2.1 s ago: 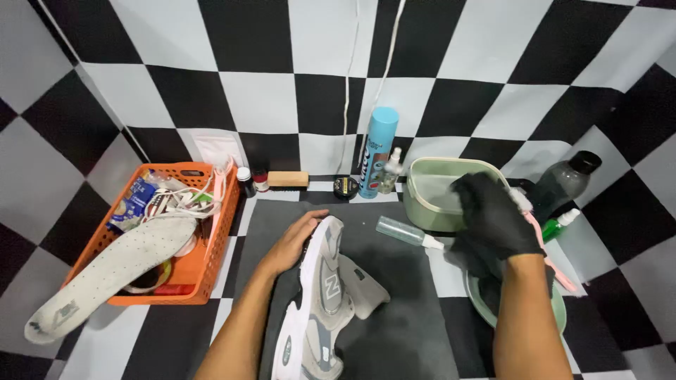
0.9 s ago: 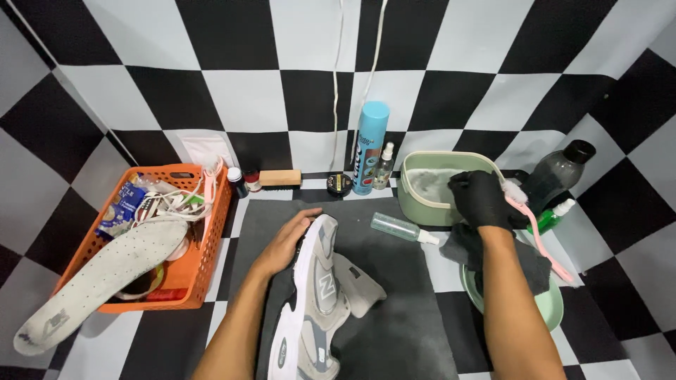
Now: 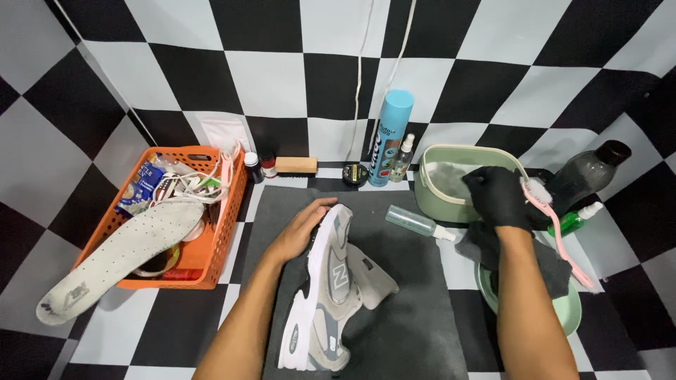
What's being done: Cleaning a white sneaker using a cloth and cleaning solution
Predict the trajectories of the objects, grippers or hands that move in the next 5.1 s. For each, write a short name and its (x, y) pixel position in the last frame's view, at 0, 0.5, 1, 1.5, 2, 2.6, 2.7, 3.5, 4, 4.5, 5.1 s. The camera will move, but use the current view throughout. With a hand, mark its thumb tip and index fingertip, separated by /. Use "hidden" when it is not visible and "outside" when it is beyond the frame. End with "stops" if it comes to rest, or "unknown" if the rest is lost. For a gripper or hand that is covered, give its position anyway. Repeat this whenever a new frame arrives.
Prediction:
clear-handled toothbrush: (453, 177) (448, 179) (454, 178) (457, 179) (461, 174) (489, 173) (486, 177) (473, 195) (459, 181) (454, 180) (425, 187)
right hand: (468, 179)/(467, 179) (456, 182)/(461, 182) (464, 176)/(468, 175) (469, 173)/(473, 171) (476, 171)/(481, 169) (521, 170)/(518, 177) (510, 203)/(518, 211) (496, 205)/(490, 196) (477, 185)/(479, 203) (469, 187)/(465, 181) (440, 195)/(431, 186)

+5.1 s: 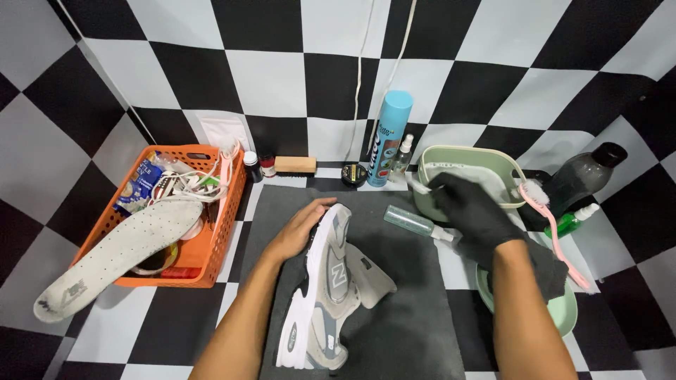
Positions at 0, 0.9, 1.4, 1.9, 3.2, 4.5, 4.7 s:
clear-handled toothbrush: (421, 187) (329, 251) (344, 213) (347, 216) (343, 230) (355, 216) (355, 216)
right hand: (436, 195)/(427, 186) (343, 252)/(339, 247) (351, 226)/(351, 220) (352, 226)/(356, 224) (357, 241)/(359, 233) (365, 228)/(367, 223) (365, 231)/(368, 222)

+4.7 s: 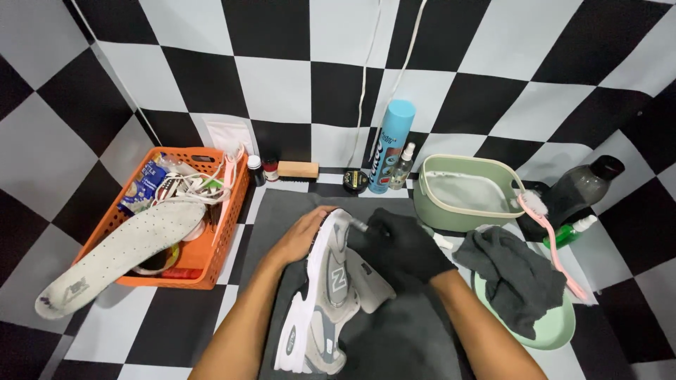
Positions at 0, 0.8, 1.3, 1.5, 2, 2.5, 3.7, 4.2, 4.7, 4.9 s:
clear-handled toothbrush: (356, 223) (351, 223) (345, 234) (349, 229) (342, 247) (346, 224) (329, 267) (319, 311) (317, 312) (321, 284)
right hand: (365, 238)/(369, 228) (360, 241)/(362, 231) (348, 242)/(354, 239) (352, 244)/(358, 227) (352, 252)/(351, 246) (354, 241)/(356, 231) (351, 271)/(351, 272) (343, 308)/(341, 304) (344, 312)/(347, 315) (348, 288)/(350, 289)

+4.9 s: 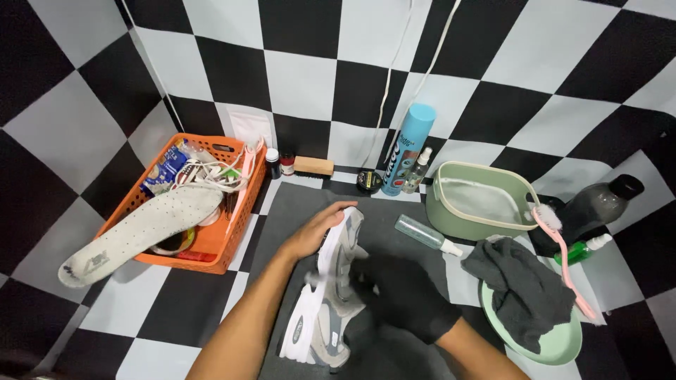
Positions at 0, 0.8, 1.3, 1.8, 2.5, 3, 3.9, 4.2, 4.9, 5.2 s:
grey and white sneaker: (330, 286) (330, 287) (330, 289) (328, 289) (332, 288) (332, 287) (346, 281) (346, 281) (346, 281) (344, 286)
clear-handled toothbrush: (331, 280) (332, 274) (328, 280) (330, 284) (348, 248) (365, 217) (351, 234) (348, 240) (356, 241) (366, 214)
left hand: (342, 214)/(357, 205) (343, 214)/(358, 207) (341, 215)/(356, 205) (341, 215)/(356, 207) (339, 212)/(358, 206) (335, 206)/(356, 205) (367, 308)/(388, 300) outside outside/(411, 368) (345, 369)/(321, 277)
right hand: (357, 286)/(359, 287) (353, 280)/(355, 278) (351, 289)/(349, 273) (346, 289)/(347, 278) (361, 255)/(358, 247) (375, 233)/(377, 229) (367, 241)/(376, 246) (367, 247)/(370, 248) (365, 242)/(373, 248) (371, 224)/(371, 223)

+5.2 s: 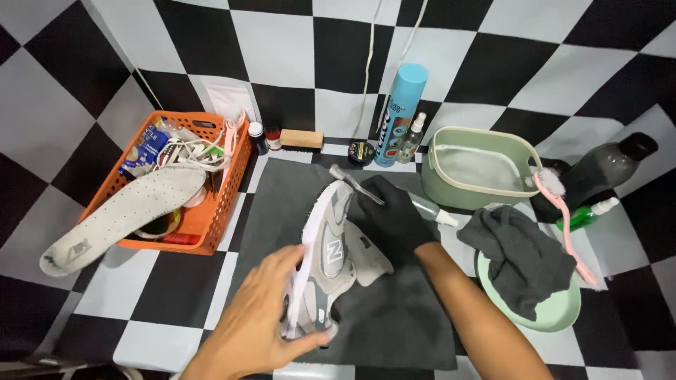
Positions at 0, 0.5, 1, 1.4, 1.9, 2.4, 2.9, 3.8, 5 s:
grey and white sneaker: (323, 261) (316, 255) (306, 221) (295, 223) stops
clear-handled toothbrush: (355, 184) (349, 178) (328, 202) (308, 225) hidden hidden hidden (314, 197) (331, 177)
left hand: (330, 342)/(303, 251) (291, 314)/(273, 267) (273, 245)/(262, 222) (256, 252)/(258, 240) (255, 253)/(257, 240) (260, 248)/(259, 237) stops
right hand: (360, 193)/(361, 192) (354, 197)/(353, 195) (355, 197)/(350, 196) (323, 226)/(316, 224) (334, 208)/(331, 201) (324, 213)/(319, 210) (331, 199)/(328, 197) (335, 197)/(331, 196) (344, 187)/(343, 188)

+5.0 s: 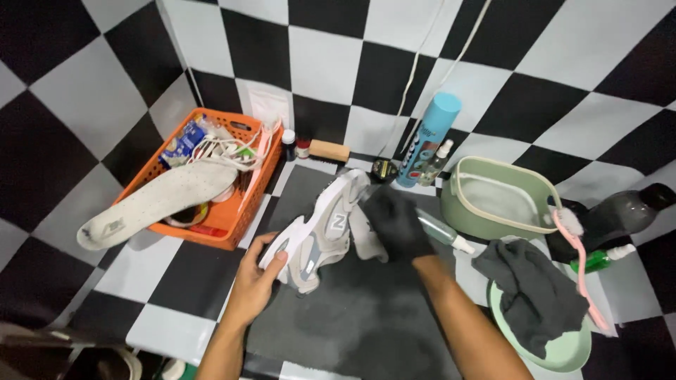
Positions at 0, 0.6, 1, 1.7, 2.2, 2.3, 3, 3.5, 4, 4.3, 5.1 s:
clear-handled toothbrush: (357, 190) (369, 180) (373, 177) (324, 231) (316, 234) (314, 235) (356, 200) (430, 189) (495, 180) (487, 211) (326, 219)
right hand: (368, 200)/(367, 202) (377, 195)/(376, 193) (384, 193)/(386, 200) (349, 232)/(348, 237) (354, 234)/(347, 230) (355, 246)/(342, 243) (365, 208)/(362, 209) (503, 192)/(494, 183) (516, 187)/(514, 188) (503, 226)/(500, 215) (354, 221)/(359, 230)

